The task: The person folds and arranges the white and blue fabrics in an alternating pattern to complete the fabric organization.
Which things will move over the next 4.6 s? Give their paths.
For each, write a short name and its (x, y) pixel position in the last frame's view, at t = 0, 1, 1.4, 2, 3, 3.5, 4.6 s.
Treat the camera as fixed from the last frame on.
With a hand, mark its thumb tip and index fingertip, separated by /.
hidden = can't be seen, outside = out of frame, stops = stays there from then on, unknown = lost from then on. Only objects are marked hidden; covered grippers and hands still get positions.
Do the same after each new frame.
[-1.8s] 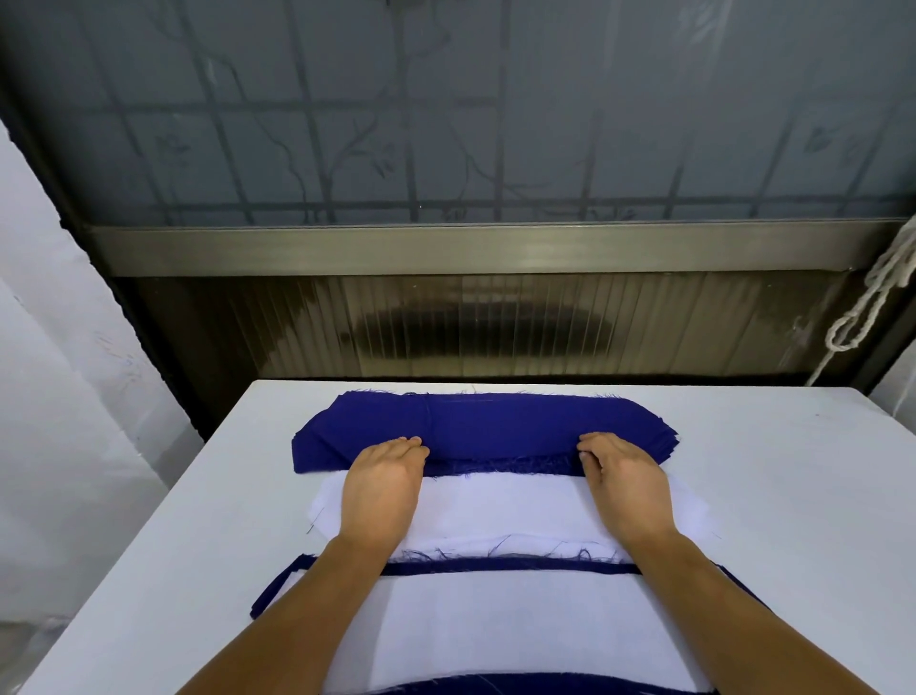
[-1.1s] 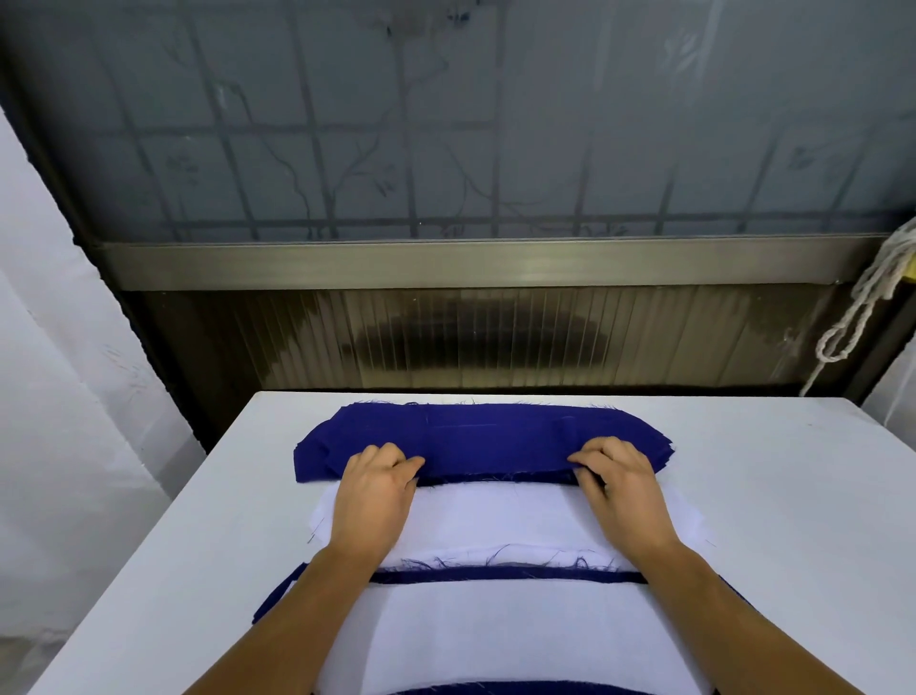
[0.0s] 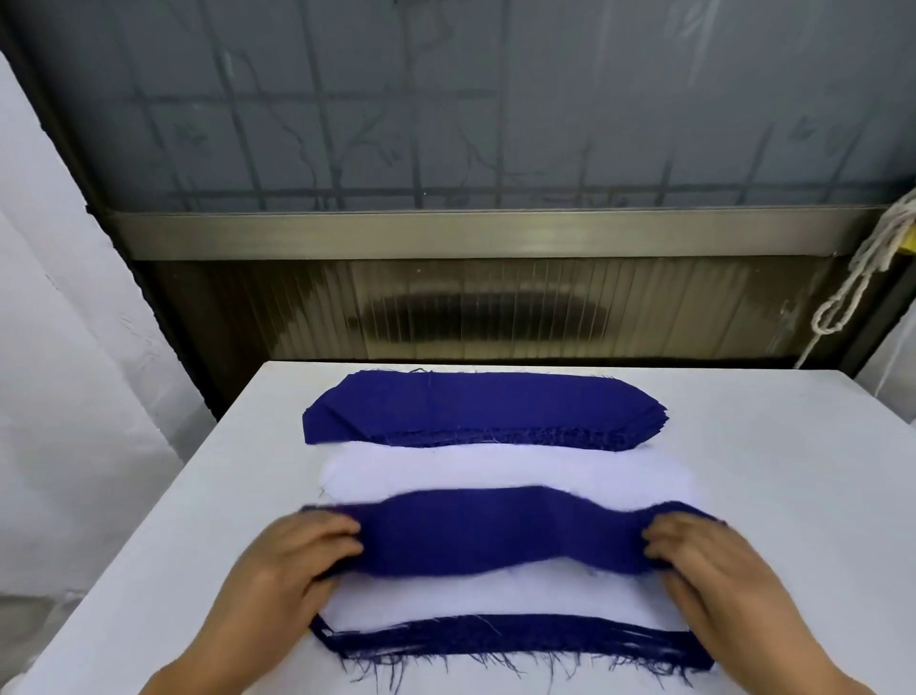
blue fabric piece: (501, 530) (510, 570) stops
left hand: (352, 557)/(357, 553) (420, 572)/(416, 566) (405, 550)/(393, 556) (430, 452)/(432, 419) (406, 451)/(416, 444) (402, 460)/(413, 434) (394, 444)/(400, 422)
right hand: (666, 547)/(651, 548) (614, 563)/(619, 571) (631, 529)/(634, 539) (583, 450)/(575, 423) (588, 427)/(580, 419) stops

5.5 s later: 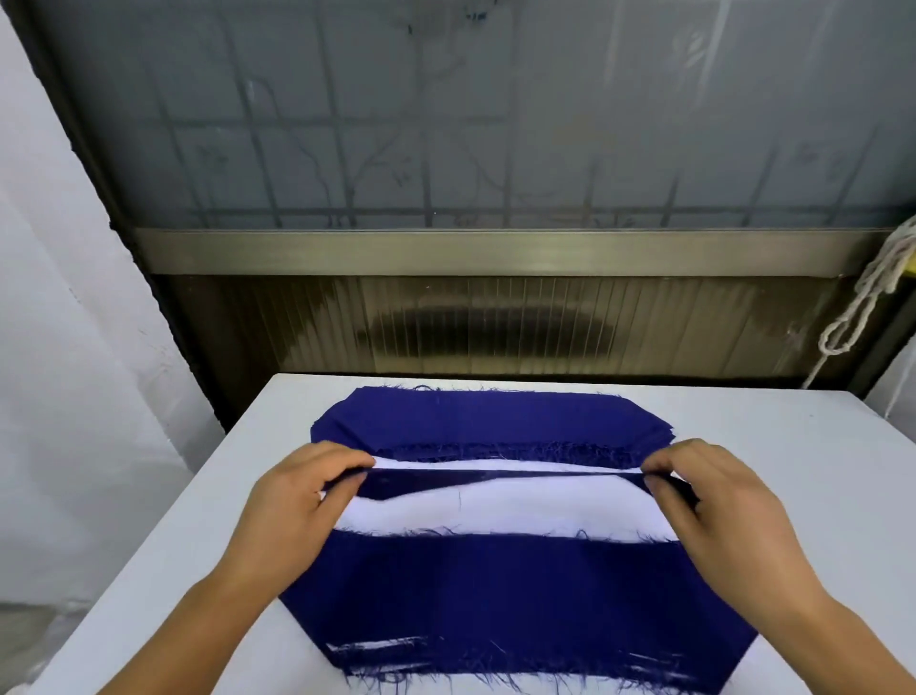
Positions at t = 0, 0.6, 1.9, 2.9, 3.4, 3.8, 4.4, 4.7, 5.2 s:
blue fabric piece: (504, 476) (507, 587) (516, 589) (528, 589) stops
left hand: (355, 478)/(372, 463) (369, 610)/(380, 613) (380, 625)/(382, 613) (431, 519)/(427, 507) (475, 517)/(470, 482) (475, 520)/(474, 507) (467, 522)/(465, 519) (460, 500)/(460, 517) (455, 504)/(449, 507)
right hand: (657, 476)/(645, 478) (709, 663)/(667, 581) (754, 605)/(720, 599) (617, 521)/(617, 518) (593, 521)/(594, 498) (599, 527)/(591, 505) (603, 522)/(606, 525) (611, 504)/(599, 509) (621, 491)/(610, 500)

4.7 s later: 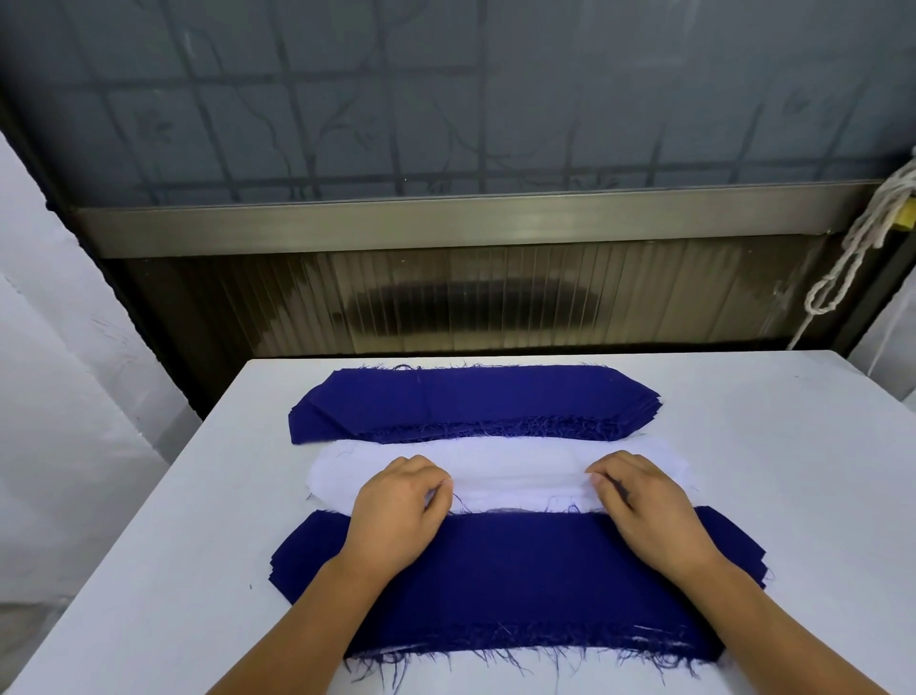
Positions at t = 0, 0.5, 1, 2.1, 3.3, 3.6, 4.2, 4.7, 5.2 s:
white fabric piece: (510, 473) (512, 472) (508, 469) (514, 572) stops
white fabric piece: hidden hidden hidden (500, 476) (503, 473) (503, 472) (506, 470) (505, 483) (506, 457)
left hand: (444, 482)/(445, 498) (440, 486)/(433, 490) (388, 461)/(396, 457) (409, 579)/(397, 586) (457, 497)/(440, 447) (437, 489)/(439, 488) (420, 491)/(428, 484) (386, 482)/(400, 477) (375, 461)/(384, 449)
right hand: (598, 477)/(587, 483) (609, 464)/(598, 473) (624, 469)/(611, 460) (639, 569)/(640, 568) (576, 502)/(570, 484) (584, 485)/(581, 492) (601, 475)/(588, 472) (619, 488)/(606, 489) (648, 450)/(634, 461)

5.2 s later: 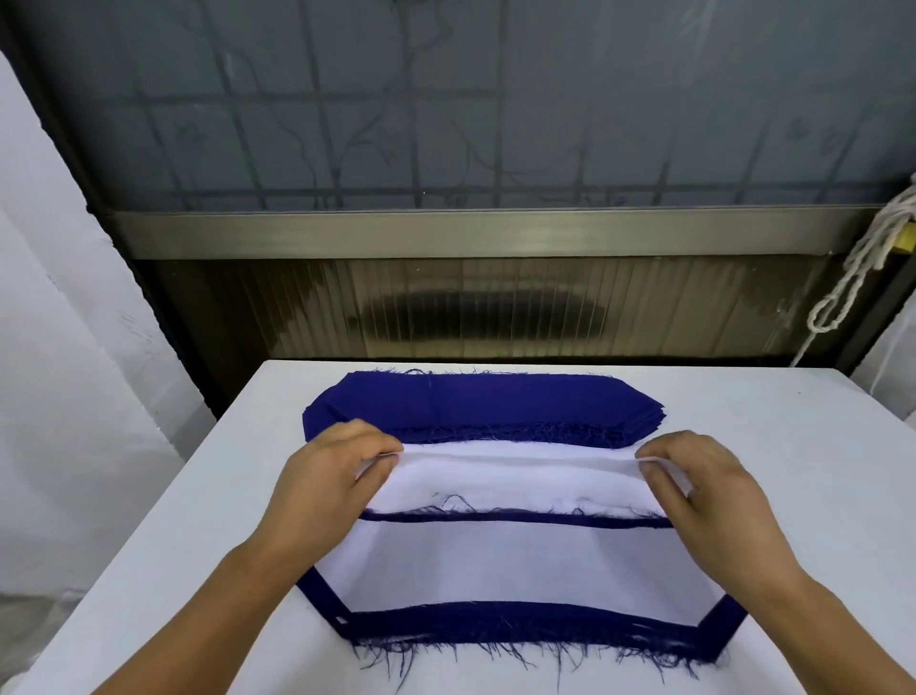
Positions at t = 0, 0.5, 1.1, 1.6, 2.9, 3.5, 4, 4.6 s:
white fabric piece: (515, 459) (519, 557) (520, 563) stops
left hand: (390, 458)/(399, 447) (395, 584)/(405, 575) (406, 595)/(398, 591) (427, 537)/(412, 549) (407, 439)/(416, 404) (416, 449)/(418, 421) (408, 444)/(413, 442) (400, 436)/(408, 419)
right hand: (651, 456)/(638, 465) (651, 573)/(638, 574) (646, 593)/(646, 594) (602, 555)/(610, 565) (593, 421)/(584, 414) (588, 424)/(583, 420) (586, 427)/(581, 422) (596, 431)/(583, 419)

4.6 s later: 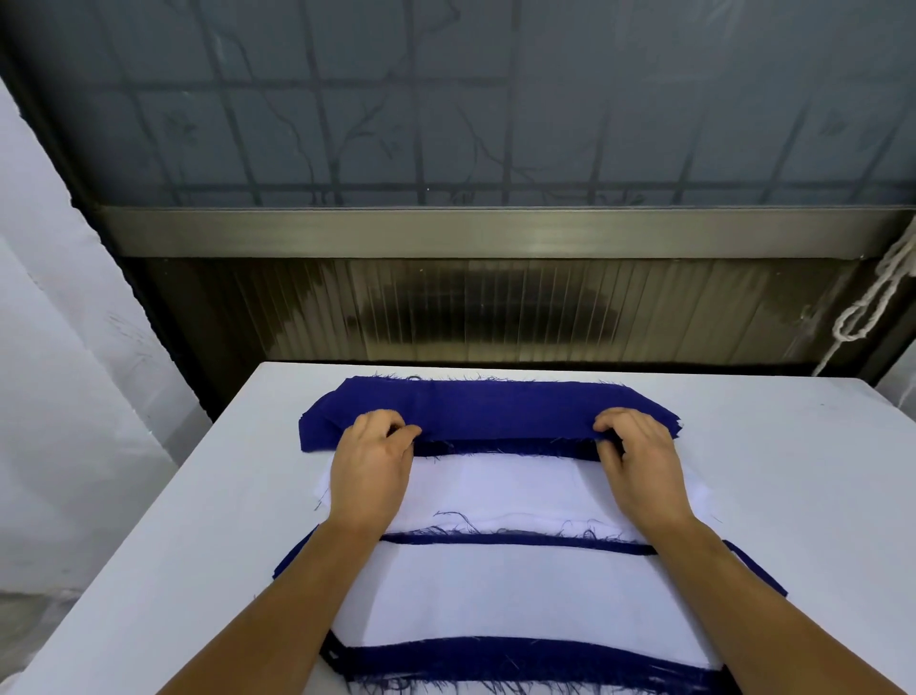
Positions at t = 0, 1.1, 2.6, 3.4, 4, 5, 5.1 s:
blue fabric piece: (491, 410) (518, 550) (522, 598) stops
left hand: (399, 447)/(408, 430) (376, 575)/(379, 568) (433, 537)/(408, 563) (424, 436)/(423, 405) (408, 463)/(417, 441) (394, 450)/(408, 432) (397, 446)/(407, 429)
right hand: (608, 445)/(595, 432) (690, 576)/(668, 572) (610, 564)/(625, 582) (587, 448)/(578, 419) (591, 436)/(581, 430) (594, 442)/(583, 429) (595, 443)/(583, 429)

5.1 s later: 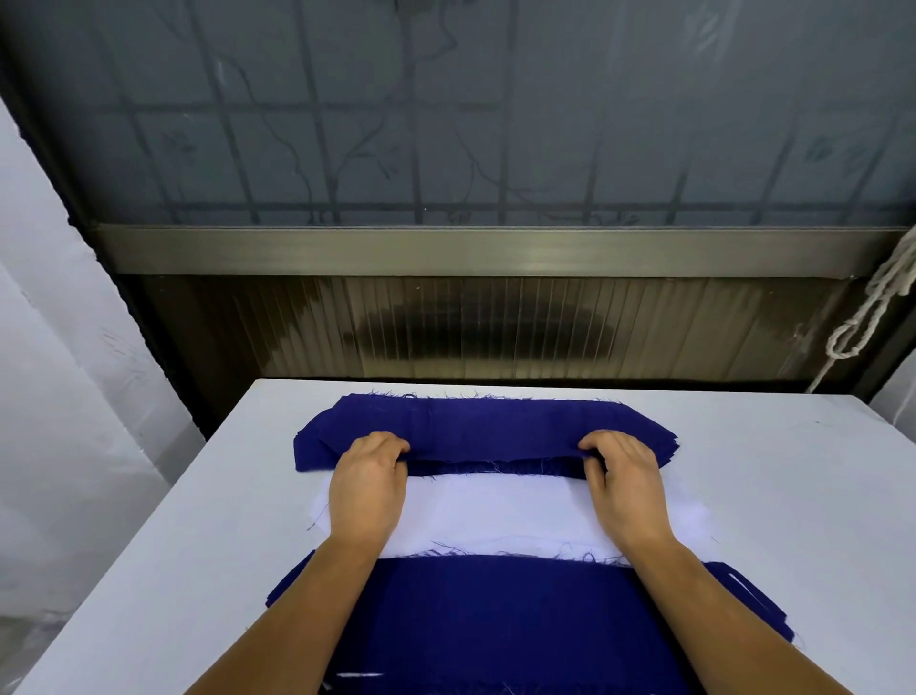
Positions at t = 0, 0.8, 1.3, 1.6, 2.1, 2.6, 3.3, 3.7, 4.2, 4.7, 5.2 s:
blue fabric piece: (488, 430) (518, 641) (522, 575) (521, 616) stops
left hand: (392, 466)/(403, 448) (371, 600)/(372, 605) (365, 598)/(367, 594) outside/(362, 594) outside/(371, 614) (335, 670)/(366, 610) (459, 568)/(459, 536) (401, 553)/(407, 520) (442, 535)/(447, 509) (439, 549)/(433, 525) (420, 519)/(425, 517)
right hand: (593, 462)/(581, 448) (647, 582)/(652, 598) (696, 593)/(673, 594) (673, 658)/(668, 645) (713, 675)/(684, 641) outside/(716, 639) (619, 568)/(619, 580) (641, 542)/(635, 534) (606, 537)/(595, 525) (611, 529)/(607, 536) (615, 524)/(608, 533)

